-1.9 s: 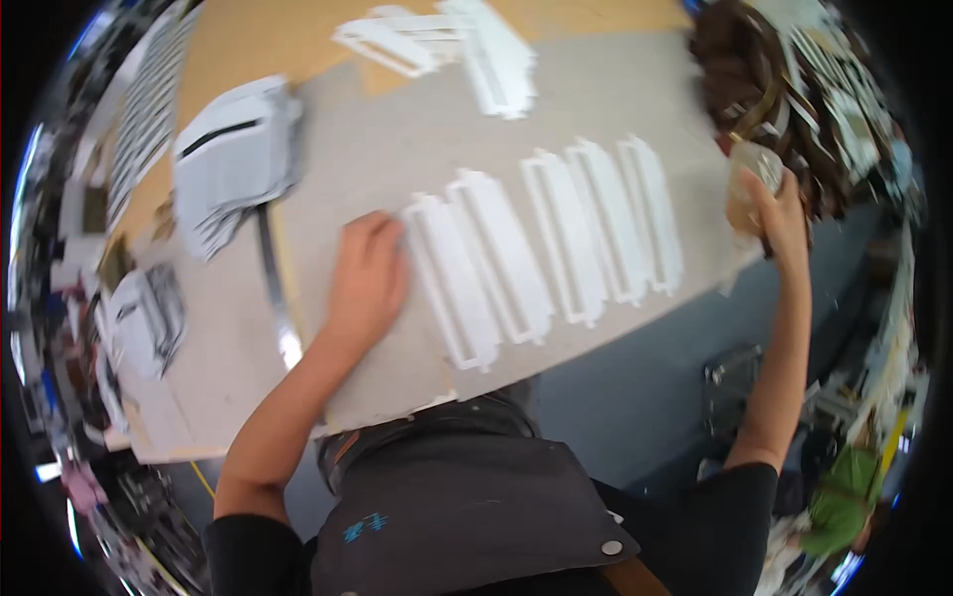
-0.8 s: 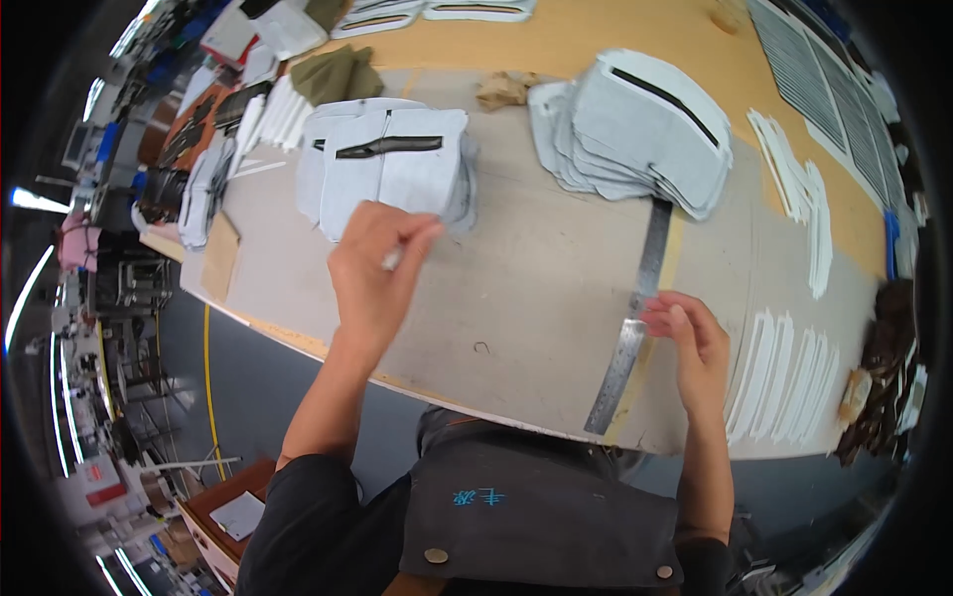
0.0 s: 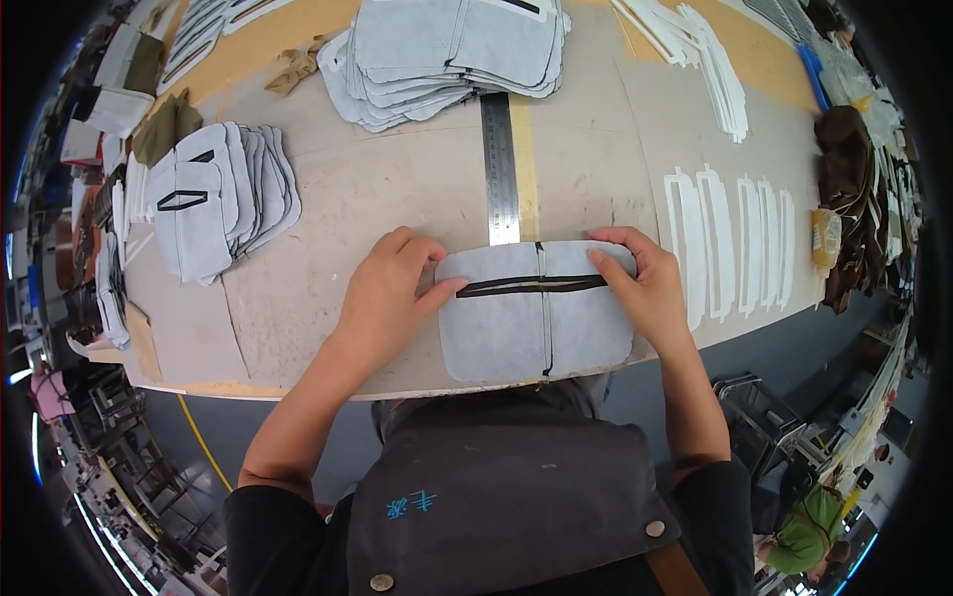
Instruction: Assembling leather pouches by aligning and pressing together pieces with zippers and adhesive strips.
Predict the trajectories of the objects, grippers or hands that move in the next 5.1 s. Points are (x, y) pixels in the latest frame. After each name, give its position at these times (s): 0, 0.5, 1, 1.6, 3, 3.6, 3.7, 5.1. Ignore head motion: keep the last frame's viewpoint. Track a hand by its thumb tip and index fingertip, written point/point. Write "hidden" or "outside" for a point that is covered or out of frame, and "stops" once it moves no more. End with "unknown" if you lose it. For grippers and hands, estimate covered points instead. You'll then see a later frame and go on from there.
grey pouch panel with dark zipper slot: (541, 310) (536, 301) (522, 295) (511, 281) (516, 281) (519, 280) stops
left hand: (451, 289)/(439, 263) (451, 275)/(450, 247) (442, 265)/(438, 243) (430, 249)/(418, 270) (433, 256)/(408, 269) (461, 297)/(440, 221) (471, 295)/(450, 218) (580, 325)/(616, 259)
right hand: (595, 251)/(594, 235) (594, 253)/(599, 212) (569, 276)/(585, 215) (598, 237)/(604, 258) (526, 305)/(531, 237) (530, 307)/(527, 241) (530, 307)/(527, 242) (659, 353)/(665, 316)

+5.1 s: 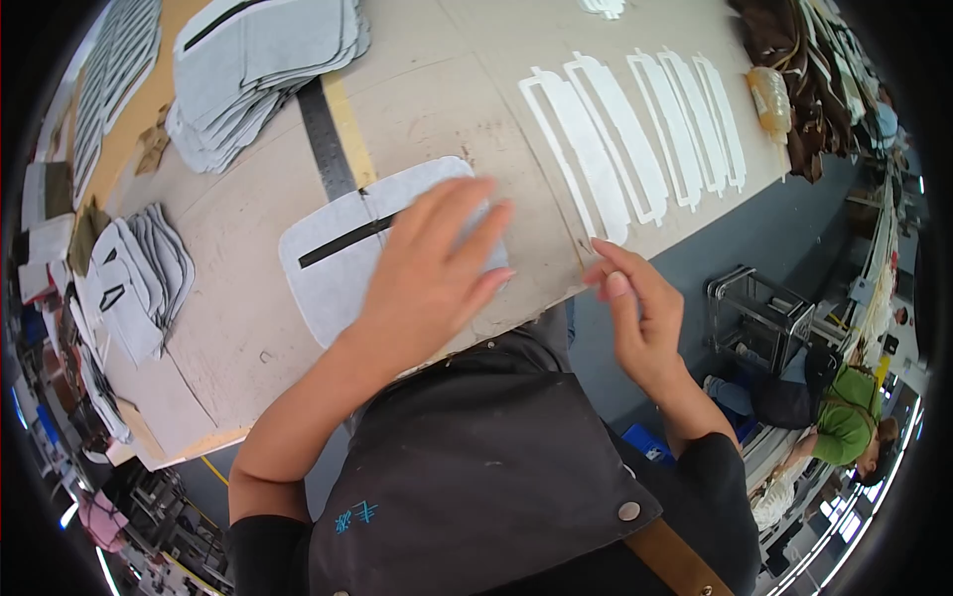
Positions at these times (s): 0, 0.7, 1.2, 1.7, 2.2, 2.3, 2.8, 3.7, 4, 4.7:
white slotted adhesive strip: (581, 155) (581, 155) (582, 140) (584, 144) (588, 142) (602, 136) (432, 156) (367, 218) stops
left hand: (493, 280)/(500, 196) (597, 272)/(604, 237) (595, 244)/(603, 235) (584, 243)/(596, 233) (585, 232)/(598, 222) (582, 207)/(594, 200) (283, 222)/(285, 187) (311, 251)/(304, 256) (312, 248)/(303, 253) (316, 245)/(306, 255)
right hand: (597, 285)/(591, 240) (663, 258)/(618, 250) (660, 254)/(616, 242) (670, 257)/(632, 243) (665, 259)/(630, 240) (675, 253)/(641, 230) (563, 136)/(559, 67) (482, 167)/(493, 170) (486, 167)/(495, 170) (494, 165)/(505, 168)

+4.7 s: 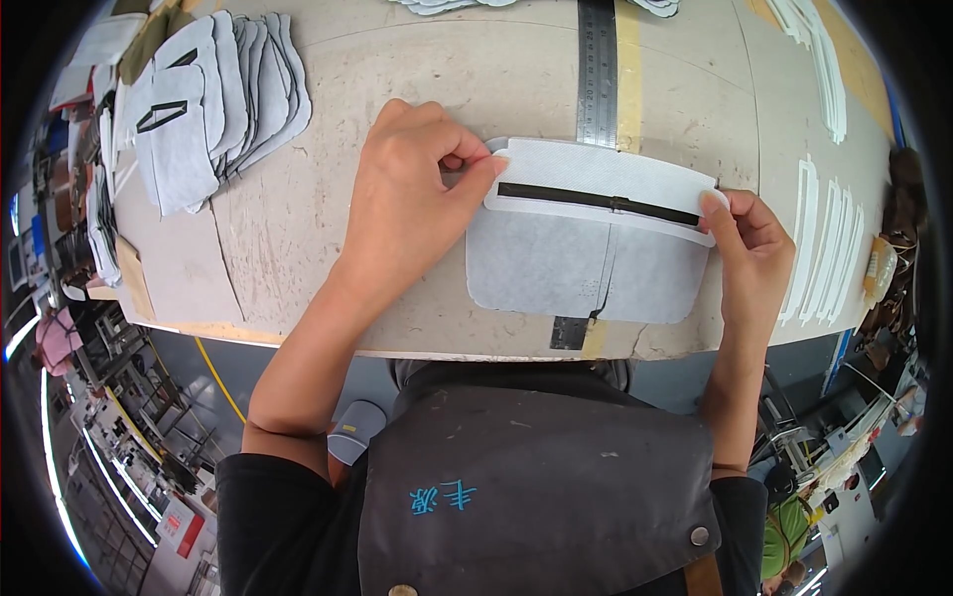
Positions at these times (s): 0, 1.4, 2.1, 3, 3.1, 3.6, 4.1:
white slotted adhesive strip: (612, 180) (608, 179) (600, 182) stops
left hand: (490, 164)/(473, 169) (470, 206)/(471, 196) (464, 210)/(476, 204) (455, 211)/(460, 202) (456, 211)/(459, 201) stops
right hand: (704, 195)/(704, 201) (700, 196)/(702, 202) (704, 203)/(709, 204) (695, 201)/(704, 206) (694, 201)/(704, 206) (699, 218)/(714, 211) (691, 230)/(697, 217)

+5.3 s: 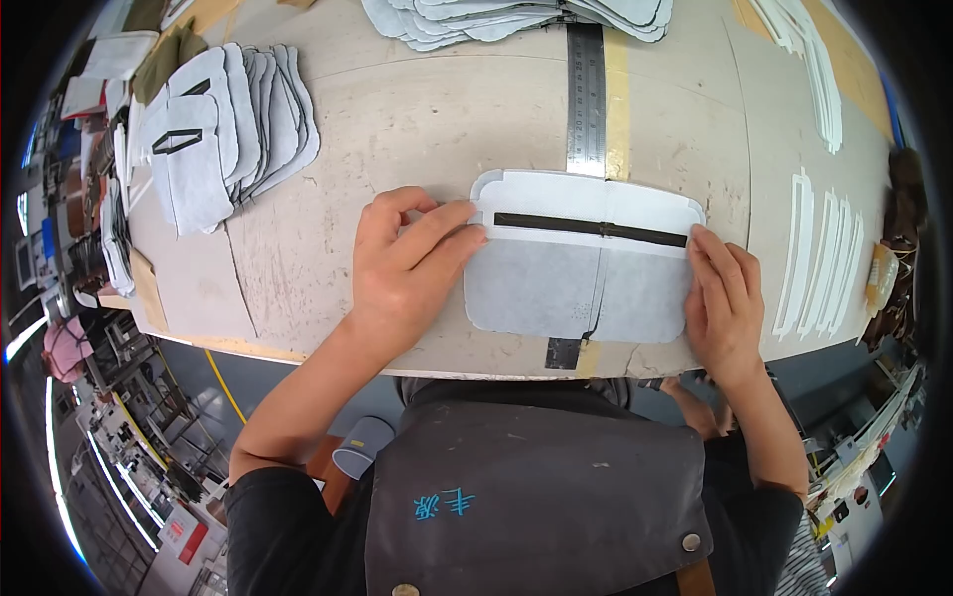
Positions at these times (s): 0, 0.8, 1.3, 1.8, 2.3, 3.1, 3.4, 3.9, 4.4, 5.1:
left hand: (462, 240)/(468, 232) (457, 245)/(476, 228) (454, 243)/(475, 229) (431, 240)/(454, 220) (423, 242)/(451, 221) (443, 247)/(464, 224) (442, 248)/(465, 229) (437, 263)/(465, 235) (526, 257)/(549, 236) (623, 257)/(633, 245)
right hand: (702, 280)/(694, 243) (563, 265)/(536, 225) (682, 288)/(673, 247) (685, 291)/(679, 253) (682, 288)/(677, 257) (693, 285)/(690, 245) (697, 288)/(687, 250) (699, 291)/(689, 251) (683, 287)/(681, 251) (678, 290)/(672, 254)

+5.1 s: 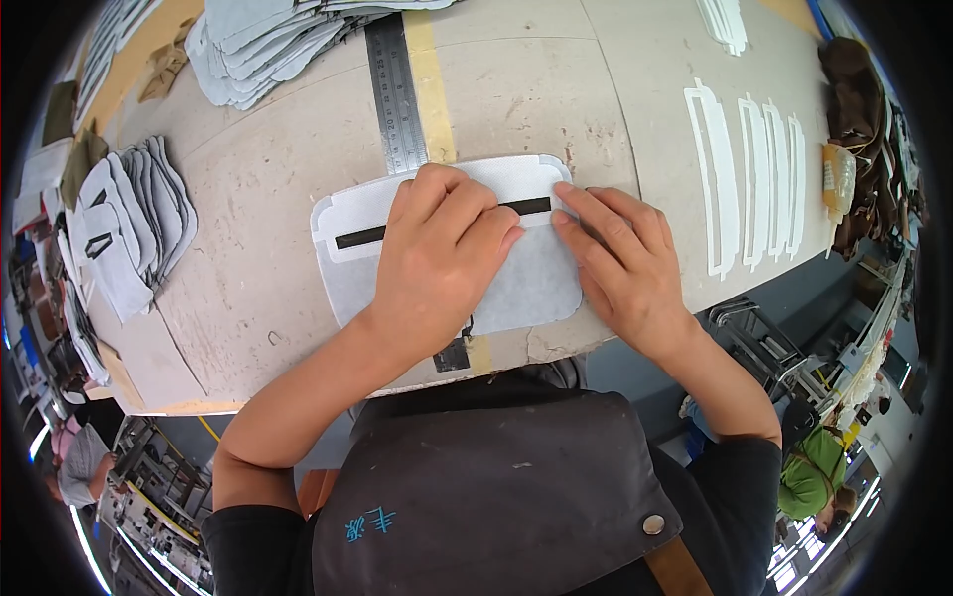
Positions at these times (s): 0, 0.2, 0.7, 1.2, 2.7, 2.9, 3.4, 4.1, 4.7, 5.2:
white slotted adhesive strip: (444, 197) (444, 196) (446, 196) (446, 192) (452, 194) (453, 193) (448, 194) (463, 193) (459, 195) (490, 280)
left hand: (506, 237)/(507, 223) (506, 236)/(507, 223) (507, 238)/(510, 223) (467, 241)/(467, 220) (367, 304)/(378, 272) (363, 302)/(372, 270) (360, 304)/(364, 272) (358, 293)/(352, 250) (443, 212)/(445, 175) (452, 277)/(444, 260)
right hand: (588, 255)/(564, 219) (587, 256)/(564, 221) (584, 257)/(564, 216) (575, 263)/(547, 215) (569, 285)/(549, 237) (573, 285)/(557, 234) (572, 280)/(565, 221) (585, 267)/(575, 210) (483, 153)/(480, 144) (487, 155)/(487, 144)

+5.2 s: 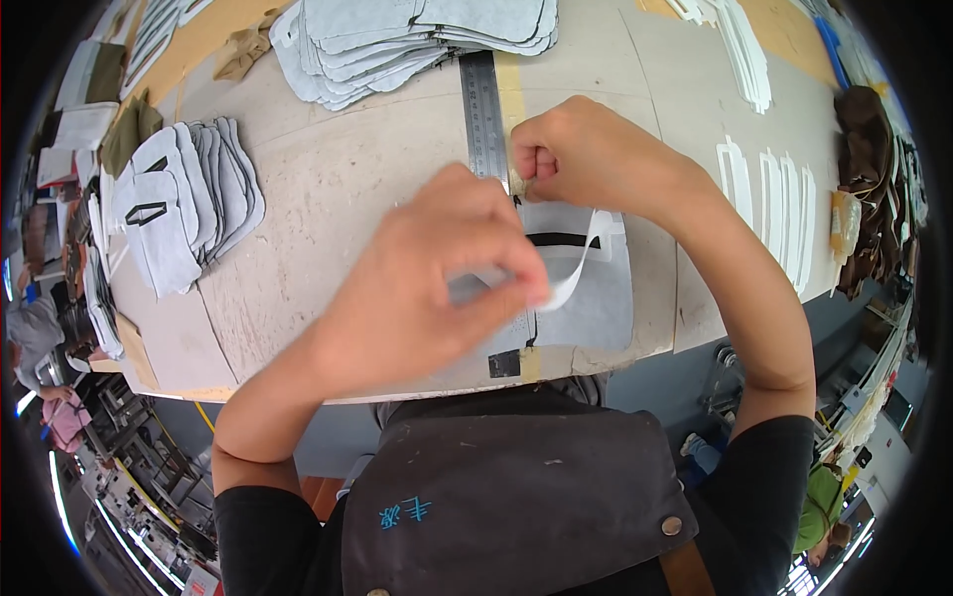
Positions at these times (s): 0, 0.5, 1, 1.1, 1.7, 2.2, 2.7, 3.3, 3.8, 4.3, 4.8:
white slotted adhesive strip: (554, 295) (523, 219) (517, 217) (517, 217) (516, 217) (515, 219) (514, 218) (511, 217) (515, 218) (515, 218) (505, 220)
left hand: (520, 290)/(517, 275) (524, 198)/(501, 194) (526, 190)/(493, 189) (525, 189)/(493, 189) (516, 190)/(490, 186) (476, 200)/(463, 191) (479, 193)/(465, 191) (468, 195)/(450, 193) (428, 245)/(435, 227) (486, 263)/(509, 229) (539, 254)/(573, 223)
right hand: (544, 188)/(546, 178) (578, 264)/(571, 244) (585, 272)/(573, 242) (584, 274)/(573, 242) (562, 276)/(539, 237) (552, 276)/(521, 243) (551, 277)/(522, 243) (544, 275)/(497, 231) (552, 271)/(502, 237) (602, 276)/(583, 237) (632, 280)/(612, 240)

